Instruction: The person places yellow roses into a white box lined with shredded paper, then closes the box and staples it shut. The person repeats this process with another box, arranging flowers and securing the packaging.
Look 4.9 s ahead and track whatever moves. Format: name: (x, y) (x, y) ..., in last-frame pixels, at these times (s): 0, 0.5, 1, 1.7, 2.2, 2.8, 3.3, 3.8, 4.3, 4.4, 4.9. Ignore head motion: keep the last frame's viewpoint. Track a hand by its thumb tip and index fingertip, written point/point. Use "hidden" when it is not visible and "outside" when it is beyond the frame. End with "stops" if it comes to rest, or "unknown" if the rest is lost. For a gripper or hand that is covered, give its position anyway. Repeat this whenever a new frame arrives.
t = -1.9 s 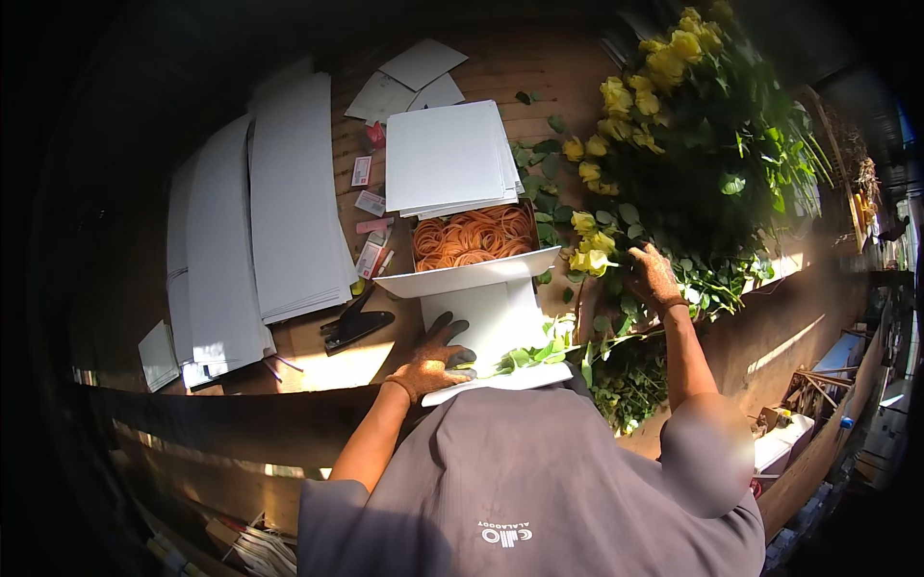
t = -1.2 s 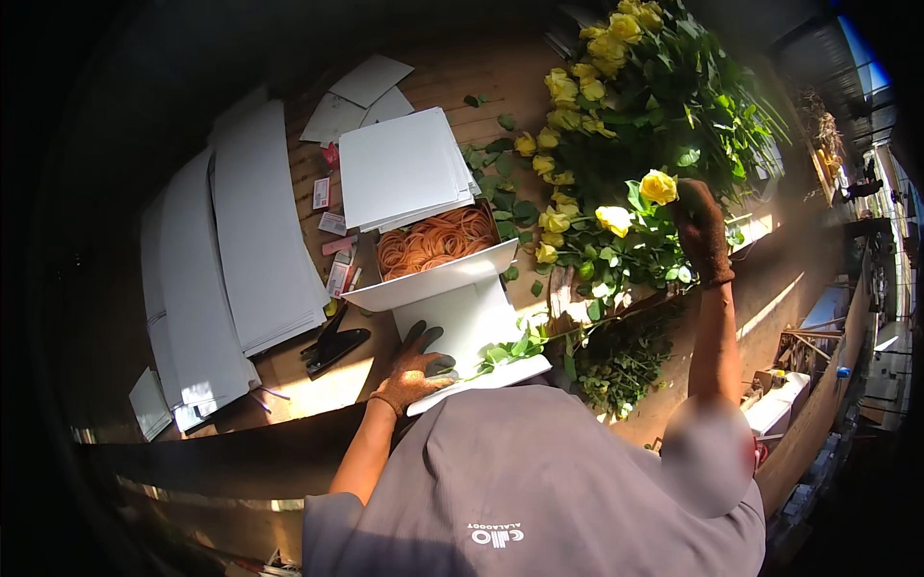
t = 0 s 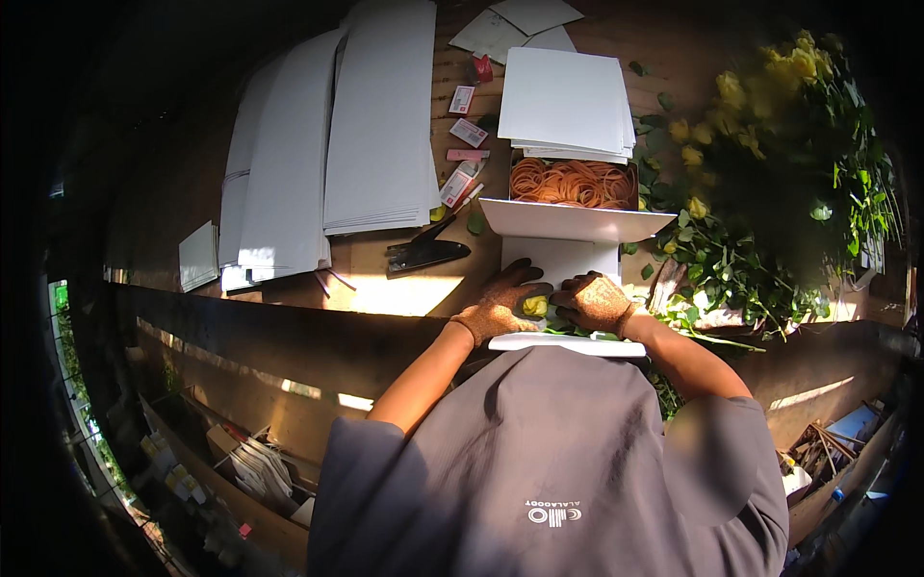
yellow rose: hidden (640, 204) (606, 262) (534, 306) stops
yellow rose: hidden hidden hidden (667, 238) (707, 227) (618, 264) (530, 277) (531, 266) (635, 292) (663, 308) (708, 366)
left hand: (533, 330)/(546, 287) (533, 329)/(543, 296) (542, 313)/(541, 295) (531, 317)/(537, 280) (534, 293)/(539, 279) (536, 294)/(539, 276) (536, 295)/(537, 258) (539, 291)/(528, 243) (539, 293)/(523, 239) (537, 291)/(520, 247) (531, 295)/(514, 239)
right hand: (563, 314)/(558, 301) (665, 231)/(663, 211) (663, 302)/(645, 266) (638, 264)/(643, 266) (725, 265)/(730, 237) (664, 307)/(642, 266) (571, 289)/(560, 271) (566, 280)/(558, 259) (671, 321)/(656, 288) (701, 343)/(688, 311) (715, 305)/(718, 280)

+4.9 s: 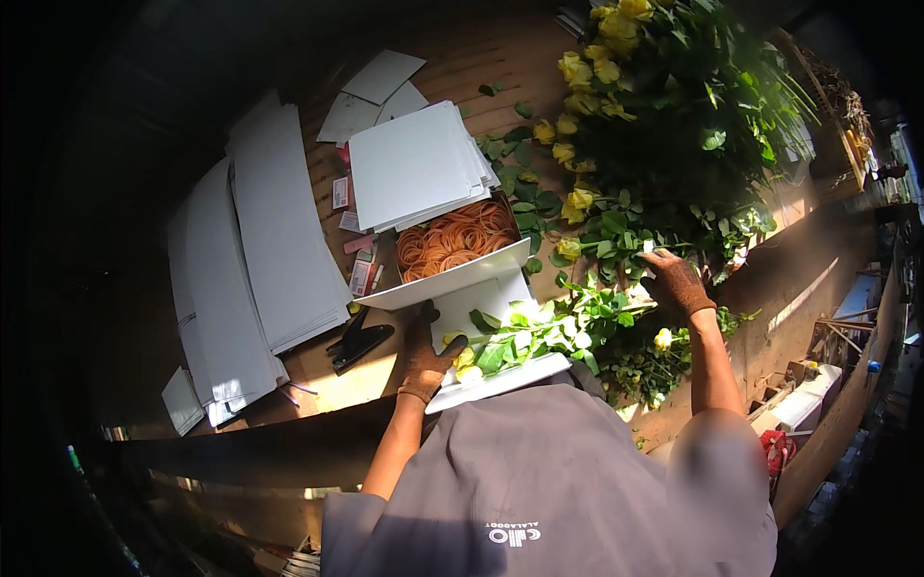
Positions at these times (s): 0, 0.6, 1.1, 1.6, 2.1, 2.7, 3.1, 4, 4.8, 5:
long white corrugated sheet: (286, 234) (286, 234) (286, 234) (286, 234) (286, 234) (286, 234) (286, 234) (286, 234) (312, 261) (333, 306)
yellow rose: (569, 248) (511, 337) (450, 331) (451, 326) (449, 327) (449, 327) (449, 327) (449, 327) hidden hidden
yellow rose: (572, 212) (572, 212) (572, 212) (572, 212) (577, 214) (464, 330) (456, 296) (446, 299) hidden hidden
left hand: (464, 345)/(429, 302) (472, 342)/(434, 300) (469, 341)/(453, 310) (466, 342)/(452, 305) (465, 342)/(449, 312) (469, 342)/(455, 312) (472, 338)/(456, 311) (460, 341)/(440, 305) (348, 410)/(337, 396) (320, 429)/(302, 410)
right hand: (646, 281)/(640, 256) (545, 331)/(524, 317) (484, 341)/(474, 321) (490, 351)/(480, 342) (615, 215)/(609, 193) (523, 315)/(489, 304) (491, 293)/(468, 286) (494, 313)/(486, 290) (392, 354)/(382, 327) (366, 388)/(359, 369)

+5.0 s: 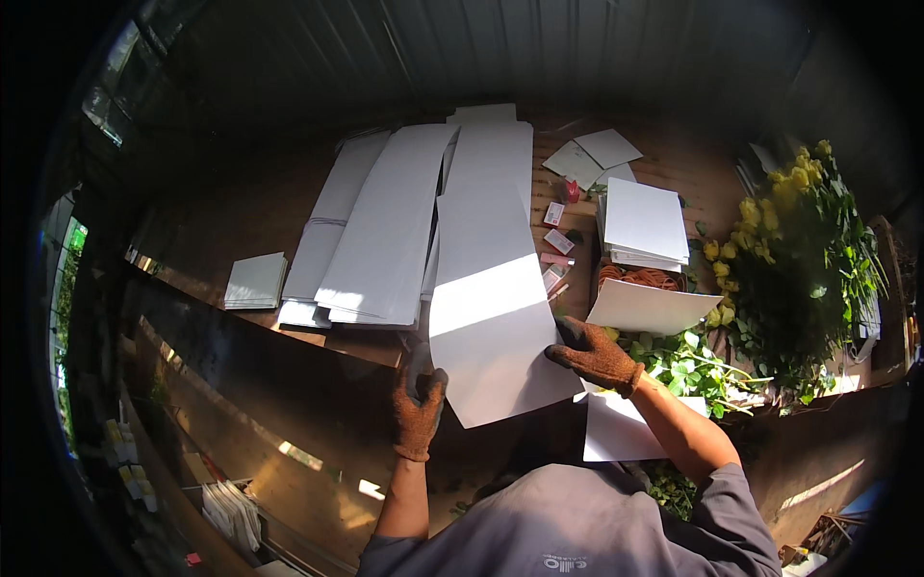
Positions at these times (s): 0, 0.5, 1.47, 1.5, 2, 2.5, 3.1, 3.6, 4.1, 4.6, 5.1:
long white corrugated sheet: (491, 296) (591, 403) (611, 436) (610, 430) (615, 377) (598, 390) (617, 395) (623, 377) stops
yellow rose: (713, 316) (713, 316) (713, 316) (713, 316) (713, 316) (712, 314) (823, 327) (622, 379) (611, 388) stops
yellow rose: hidden (721, 311) (721, 311) (721, 311) (721, 311) (721, 311) (721, 311) (721, 311) (721, 311) (736, 321) (679, 350)
left hand: (449, 380)/(439, 354) (539, 328)/(534, 307) (598, 404)/(616, 360) (599, 404)/(618, 360) (585, 396)/(615, 361) (584, 405)/(604, 367) (592, 406)/(615, 364) (592, 387)/(619, 364) (600, 408)/(599, 389) (597, 409)/(604, 390) (601, 408)/(609, 373)
right hand: (550, 356)/(542, 341) (719, 528)/(683, 520) (622, 398)/(621, 343) (623, 395)/(623, 342) (618, 407)/(611, 396) (724, 334)/(727, 327) (813, 347)/(817, 326) (643, 395)/(639, 388) (646, 391)/(639, 386) (753, 335)/(750, 320) (703, 360)/(696, 345)

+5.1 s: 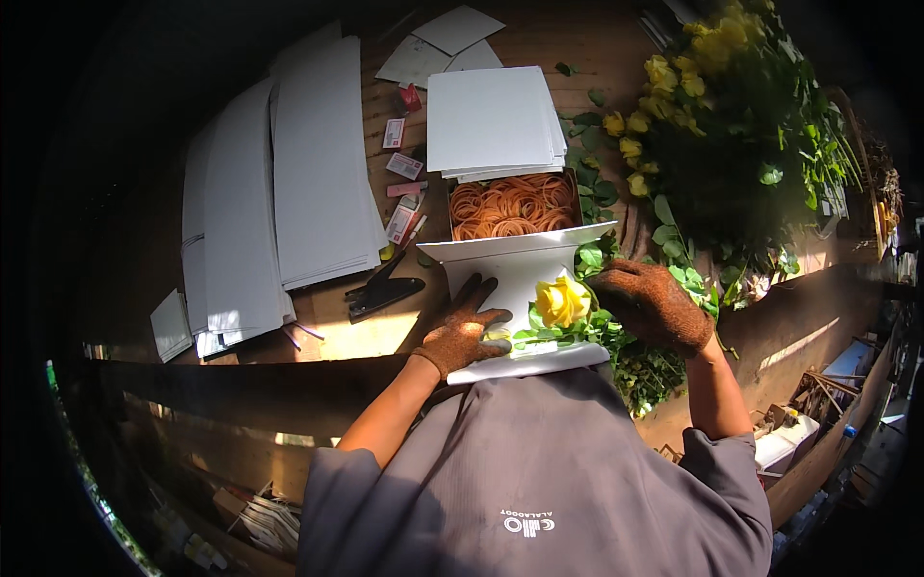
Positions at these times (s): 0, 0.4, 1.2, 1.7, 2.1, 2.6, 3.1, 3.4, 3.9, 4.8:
yellow rose: (563, 301) (500, 327) stops
yellow rose: (638, 185) (638, 185) (614, 202) (701, 245) (733, 268) (493, 297) (489, 315) hidden hidden (485, 302)
yellow rose: hidden hidden (650, 167) (650, 167) (650, 167) (650, 167) (650, 167) (650, 167) (734, 216) (654, 367)
left hand: (502, 354)/(503, 310) (503, 353)/(506, 307) (494, 337)/(497, 311) (496, 339)/(499, 313) (492, 335)/(496, 311) (501, 333)/(484, 269) (492, 341)/(492, 296) (482, 324)/(489, 306) (491, 315)/(490, 296) (497, 308)/(488, 275)
right hand: (605, 304)/(592, 286) (526, 331)/(522, 320) (642, 224)/(637, 211) (708, 265)/(706, 246) (742, 288)/(744, 271) (543, 309)/(525, 296) (564, 293)/(561, 283) (660, 190)/(663, 174) (741, 228)/(739, 198) (690, 348)/(675, 328)

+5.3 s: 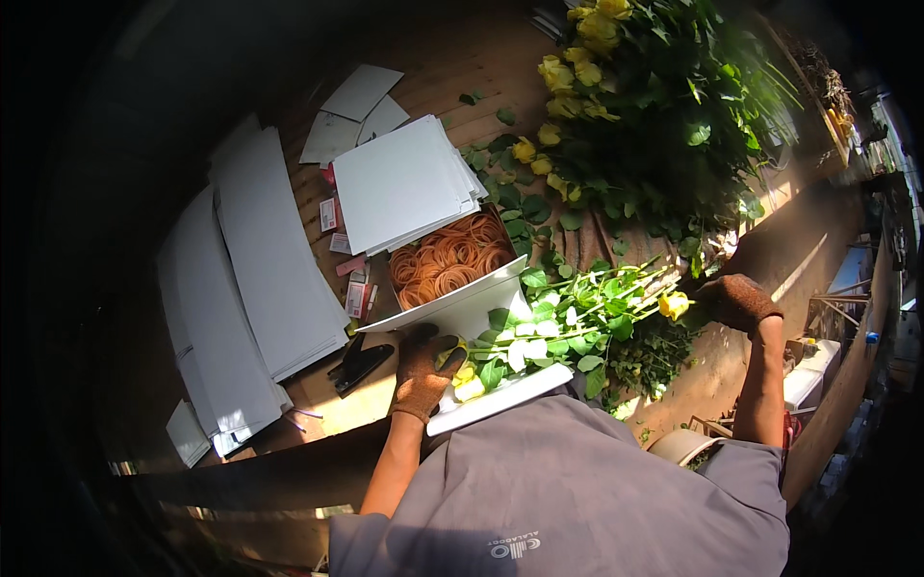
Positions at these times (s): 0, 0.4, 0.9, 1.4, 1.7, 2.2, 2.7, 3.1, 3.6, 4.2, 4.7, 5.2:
long white corrugated sheet: (479, 335) (479, 335) (479, 335) (479, 335) (479, 335) (479, 335) (479, 335) (479, 335) (479, 335) (479, 335) (505, 379) (507, 356)
yellow rose: (559, 185) (566, 196) (679, 186) (520, 347) (440, 343) hidden hidden hidden (441, 342) (441, 342) (441, 342) hidden
yellow rose: (541, 164) (541, 164) (612, 232) (520, 286) (520, 286) (523, 280) (610, 244) (499, 331) (431, 325) (438, 325) (437, 317) hidden
left hand: (459, 360)/(451, 344) (457, 359)/(448, 341) (459, 357)/(450, 342) (463, 356)/(451, 335) (465, 353)/(434, 320) (460, 358)/(443, 332) (462, 355)/(447, 328) (464, 355)/(448, 330) (460, 360)/(446, 340) (459, 361)/(431, 327) (456, 350)/(432, 315) (448, 339)/(431, 316)
right hand: (707, 298)/(697, 288) (599, 198)/(591, 181) (680, 192)/(674, 167) (599, 303)/(570, 275) (469, 337)/(459, 326) (538, 295)/(537, 283) (636, 235)/(622, 220) (538, 321)/(508, 302) (469, 320)/(449, 313) (483, 342)/(465, 319) (558, 412)/(556, 391) (610, 373)/(579, 352)

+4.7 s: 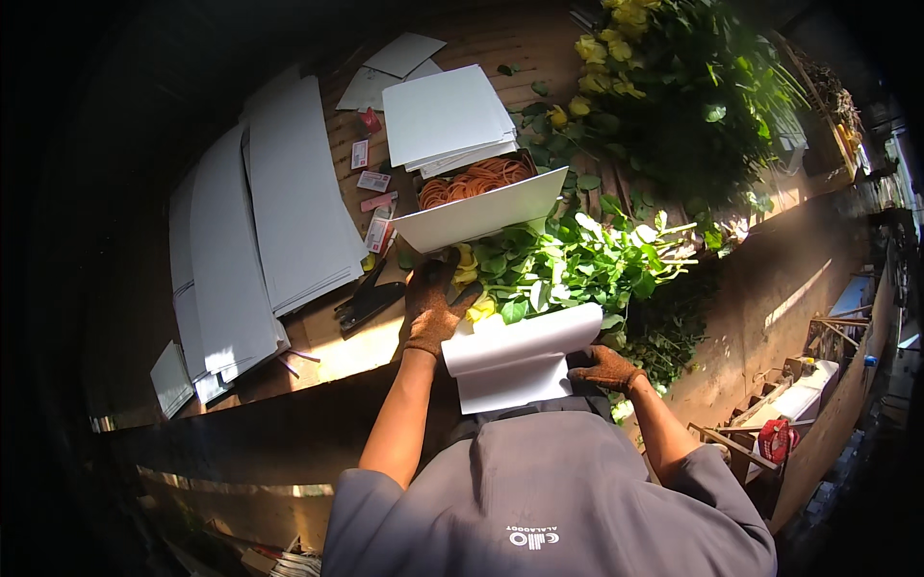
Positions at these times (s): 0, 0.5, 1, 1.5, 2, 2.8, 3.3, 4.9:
long white corrugated sheet: (520, 339) (550, 276) (491, 261) (489, 238) (473, 275) (497, 270) (504, 268) (493, 262)
yellow rose: (579, 105) (579, 105) (579, 105) (579, 105) (579, 105) (737, 132) (667, 285) hidden
yellow rose: hidden hidden hidden hidden hidden (581, 109) (581, 109) (493, 336)
left hand: (478, 293)/(459, 252) (469, 286)/(456, 258) (437, 300)/(418, 269) (481, 333)/(481, 272) (477, 342)/(472, 277) (489, 334)/(483, 273) (491, 334)/(486, 272) (492, 333)/(475, 286)
right hand: (574, 374)/(572, 355) (647, 290)/(615, 273) (518, 306)/(496, 259) (516, 352)/(499, 331) (585, 152)/(582, 144) (718, 164)/(711, 135) (688, 288)/(685, 283) (531, 319)/(521, 319)

